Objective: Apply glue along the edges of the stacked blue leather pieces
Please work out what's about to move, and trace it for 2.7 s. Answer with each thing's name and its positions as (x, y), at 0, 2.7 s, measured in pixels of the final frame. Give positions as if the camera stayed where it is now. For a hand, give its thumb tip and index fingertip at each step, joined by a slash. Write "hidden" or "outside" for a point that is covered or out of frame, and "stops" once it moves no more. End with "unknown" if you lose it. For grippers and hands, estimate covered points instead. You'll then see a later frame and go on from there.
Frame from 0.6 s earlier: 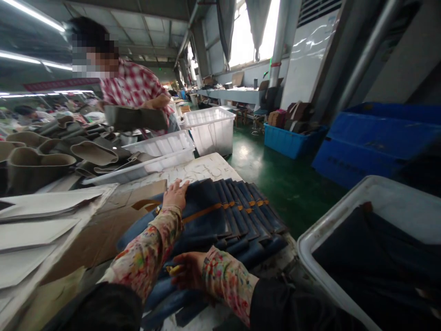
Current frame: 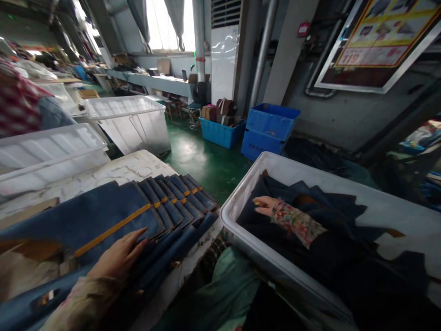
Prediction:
blue leather piece with tan stripe: (289, 225) (72, 230)
left hand: (148, 240)/(147, 230) (68, 212)/(81, 206)
right hand: (257, 212)/(252, 206) (89, 278)/(71, 295)

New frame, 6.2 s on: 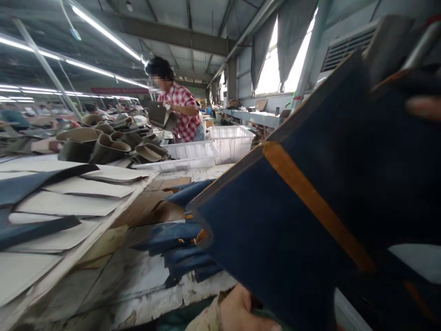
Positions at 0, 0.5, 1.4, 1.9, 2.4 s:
blue leather piece with tan stripe: hidden (235, 194) (195, 213) (193, 217) (197, 218)
left hand: outside/(285, 288) (189, 204)/(190, 202) (184, 184)/(188, 182) (184, 193)/(187, 192) (184, 194)/(186, 190)

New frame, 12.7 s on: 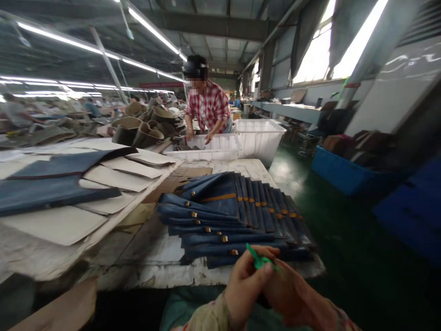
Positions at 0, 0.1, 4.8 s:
glue bottle with green nozzle: (277, 283) (278, 277) (324, 212)

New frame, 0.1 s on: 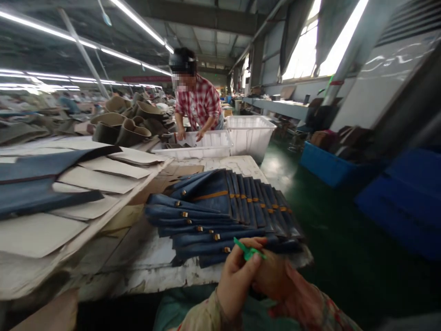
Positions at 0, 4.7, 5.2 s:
glue bottle with green nozzle: (269, 272) (312, 205) (318, 215)
right hand: (284, 264)/(264, 262) (308, 197)/(310, 196) (313, 207)/(313, 206)

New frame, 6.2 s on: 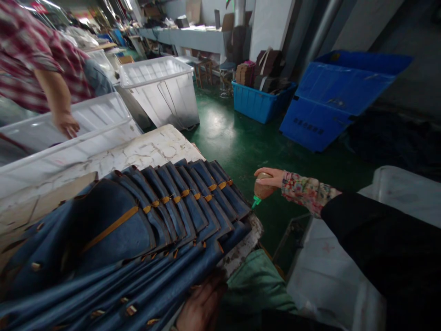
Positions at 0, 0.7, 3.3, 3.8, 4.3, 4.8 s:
glue bottle with green nozzle: (264, 187) (259, 183) (220, 148) (227, 154) (236, 161) (238, 164)
right hand: (257, 181)/(256, 177) (253, 178)/(251, 173) (214, 140)/(219, 135) (220, 148)/(223, 144) (227, 155)/(230, 153) (230, 159)/(232, 154)

